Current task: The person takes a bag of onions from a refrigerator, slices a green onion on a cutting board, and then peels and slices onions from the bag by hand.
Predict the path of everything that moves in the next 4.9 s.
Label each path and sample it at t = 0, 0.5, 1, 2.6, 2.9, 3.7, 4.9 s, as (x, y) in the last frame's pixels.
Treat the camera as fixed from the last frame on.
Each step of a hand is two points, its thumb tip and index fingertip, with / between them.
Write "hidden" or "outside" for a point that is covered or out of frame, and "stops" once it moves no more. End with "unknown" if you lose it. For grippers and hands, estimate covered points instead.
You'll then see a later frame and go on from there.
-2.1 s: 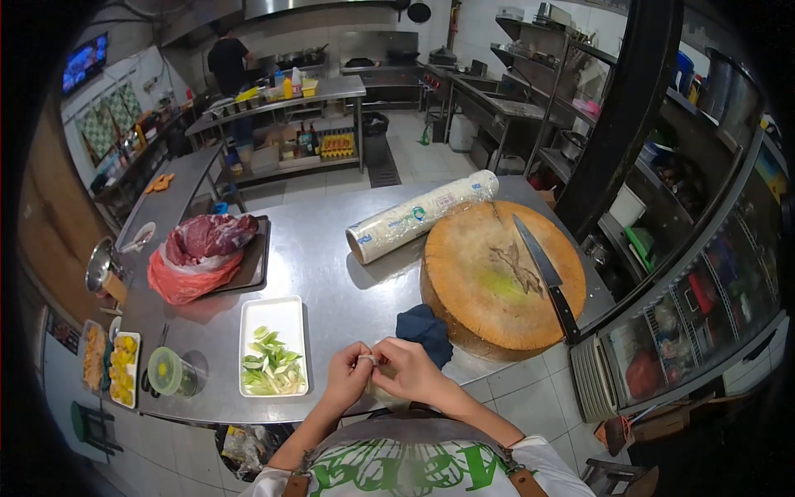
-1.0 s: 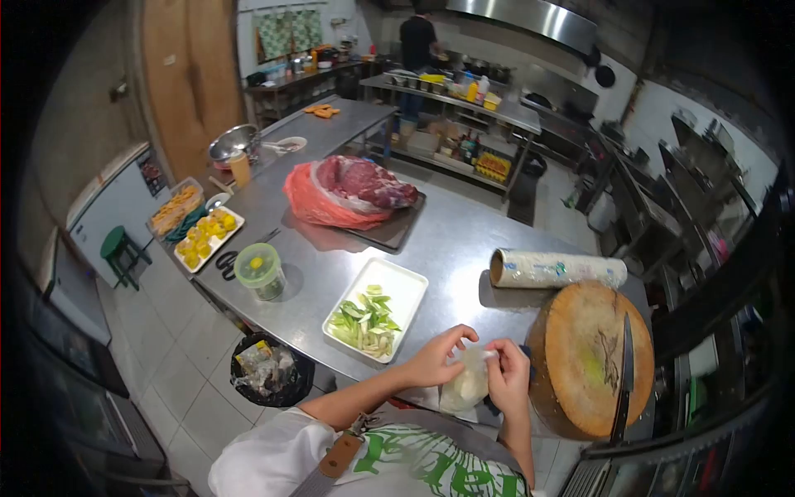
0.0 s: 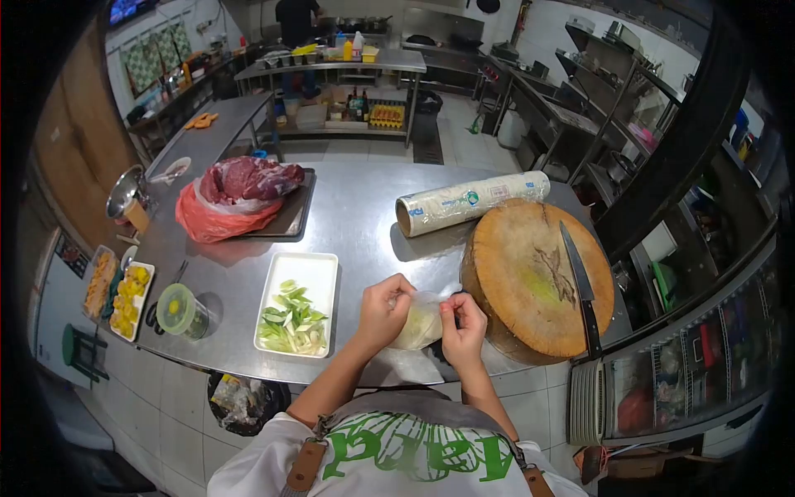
clear plastic bag of onions: (419, 324) (410, 330) (429, 337) (422, 310) (422, 310) (419, 300) (401, 311)
left hand: (406, 292)/(411, 292) (397, 287)/(396, 283) (432, 303)/(430, 302) unknown
right hand: (439, 302)/(445, 304) (472, 294)/(471, 292) (452, 309)/(455, 304) unknown

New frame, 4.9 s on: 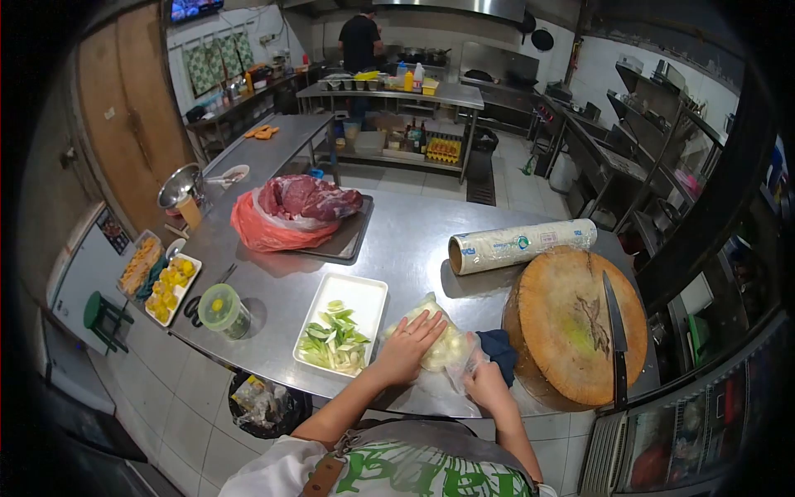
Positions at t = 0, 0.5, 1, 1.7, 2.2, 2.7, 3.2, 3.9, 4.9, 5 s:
right hand: (465, 368)/(471, 335) (470, 365)/(483, 346) (472, 371)/(478, 361) (585, 347)/(590, 340) (485, 368)/(478, 364) (459, 362)/(463, 344) (469, 366)/(470, 347) (468, 365)/(471, 348) (478, 367)/(479, 355) (482, 369)/(482, 357)

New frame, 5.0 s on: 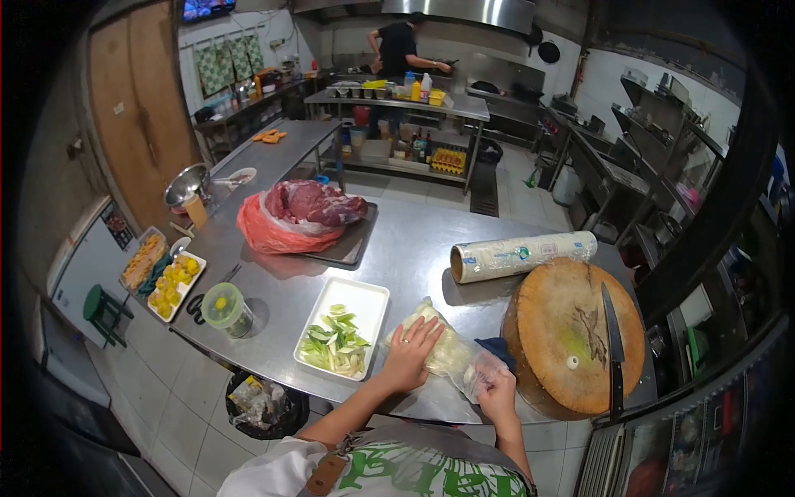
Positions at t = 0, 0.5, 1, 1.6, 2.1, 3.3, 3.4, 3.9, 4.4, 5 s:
onion ring: hidden hidden hidden hidden hidden (504, 391) (547, 388) (580, 373) (599, 359) (589, 360)
left hand: (423, 364)/(442, 323) (426, 364)/(442, 322) (428, 366)/(438, 321) (429, 365)/(423, 317) (435, 365)/(429, 320) stops
right hand: (479, 375)/(479, 363) (575, 366)/(578, 362) (488, 382)/(481, 377) (450, 373)/(449, 354) (448, 367)/(455, 355) (496, 398)/(510, 388) (532, 389)/(542, 387) (587, 370)/(583, 360) (608, 361)/(616, 357) (598, 364)/(608, 358)

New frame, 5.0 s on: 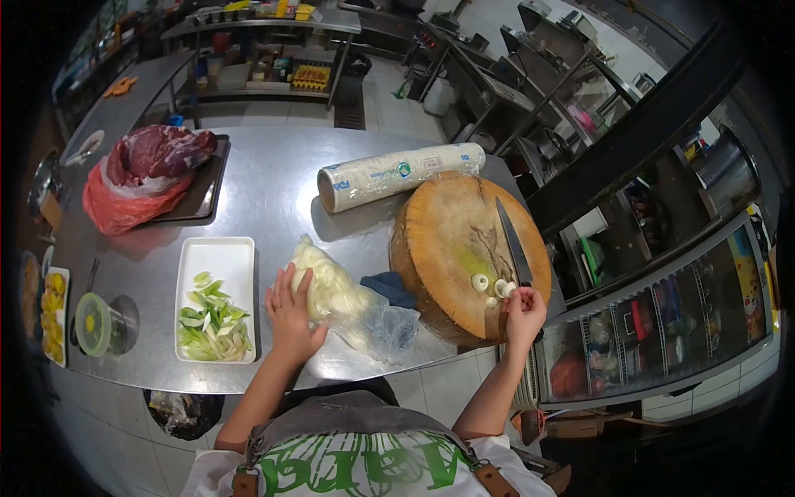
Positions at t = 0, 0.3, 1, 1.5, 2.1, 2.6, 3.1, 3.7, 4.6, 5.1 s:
clear plastic bag of onions: (349, 304) (349, 304) (327, 299) (321, 294) (331, 298) (332, 301) (331, 300) (318, 290) (334, 298) (339, 298)
thin onion ring: hidden hidden hidden hidden (404, 322) (393, 328) (485, 300) stops
right hand: (510, 289)/(519, 282) (496, 298)/(507, 291) (374, 337)/(364, 318) (352, 322)/(349, 304) (401, 328)/(399, 312) (400, 325)/(388, 313) (467, 309)/(467, 291) (352, 307)/(345, 282) (385, 318)/(393, 302) (461, 309)/(470, 289)

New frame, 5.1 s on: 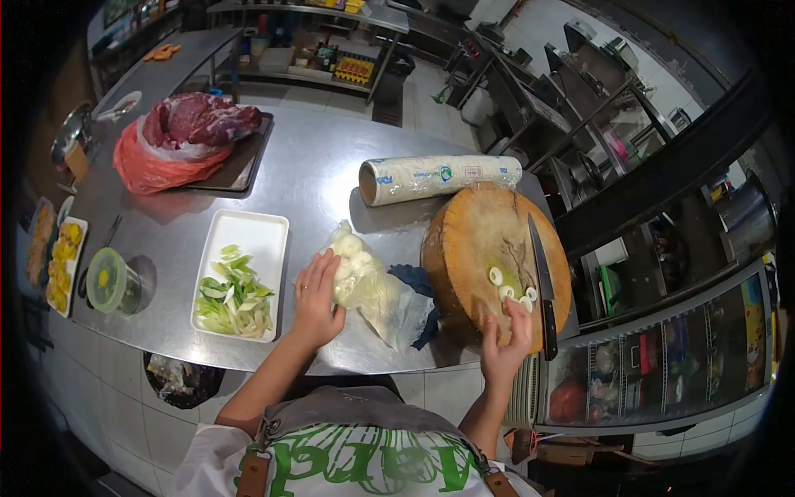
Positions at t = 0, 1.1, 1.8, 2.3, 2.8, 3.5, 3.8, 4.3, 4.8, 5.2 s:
clear plastic bag of onions: (375, 290) (353, 273) (360, 274) (368, 280) (365, 274) stops
thick onion ring: hidden hidden hidden hidden (446, 314) (421, 327) (419, 326) (416, 327) (416, 321) (424, 331)
left hand: (336, 300)/(336, 256) (337, 300)/(338, 260) (340, 297)/(337, 258) (341, 297)/(339, 257) (342, 300)/(339, 258) (424, 330)/(432, 314) (419, 329)/(432, 315) (417, 319)/(436, 312) (410, 301)/(429, 301) (421, 324)/(428, 315)
right hand: (487, 316)/(499, 298) (374, 273)/(373, 250) (376, 273)/(388, 248) (404, 310)/(410, 301) (448, 318)/(452, 310) (430, 328)/(436, 325) (429, 332)/(434, 324) (463, 322)/(464, 320) (408, 340)/(415, 329) (420, 346)/(424, 336)

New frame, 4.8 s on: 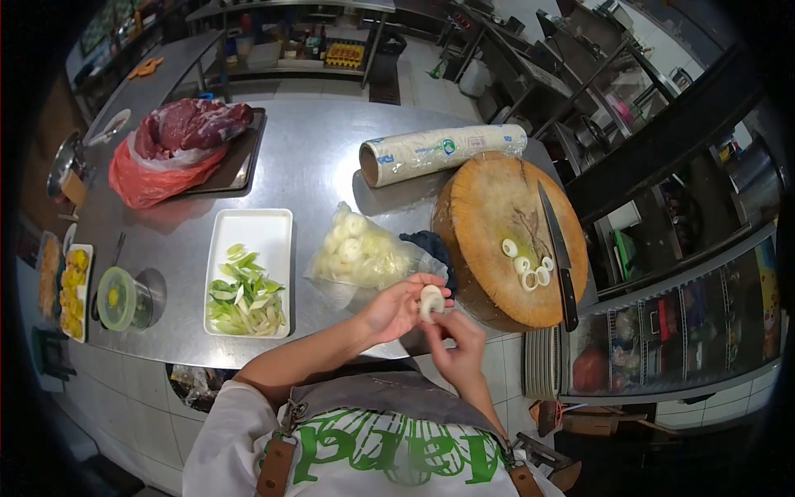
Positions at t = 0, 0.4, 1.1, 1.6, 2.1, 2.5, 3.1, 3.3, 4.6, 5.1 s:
thick onion ring: (431, 302) (440, 312) (458, 315) (469, 319) (524, 292) (515, 286) (487, 314) (463, 333) (544, 261) (538, 270)
left hand: (423, 281)/(442, 279) (436, 305)/(443, 295) (446, 312)/(448, 315) (443, 315)/(443, 319) (431, 337)/(432, 331) (430, 333)/(428, 329) (454, 319)/(458, 308) (446, 324)/(463, 318) (176, 368)/(176, 374) (141, 386)/(144, 388)
right hand: (424, 322)/(430, 310) (436, 328)/(440, 317) (441, 325)/(462, 296) (454, 329)/(467, 297) (510, 297)/(532, 283) (515, 299)/(533, 288) (480, 326)/(494, 320) (455, 348)/(481, 326) (537, 265)/(545, 259) (526, 268)/(537, 263)

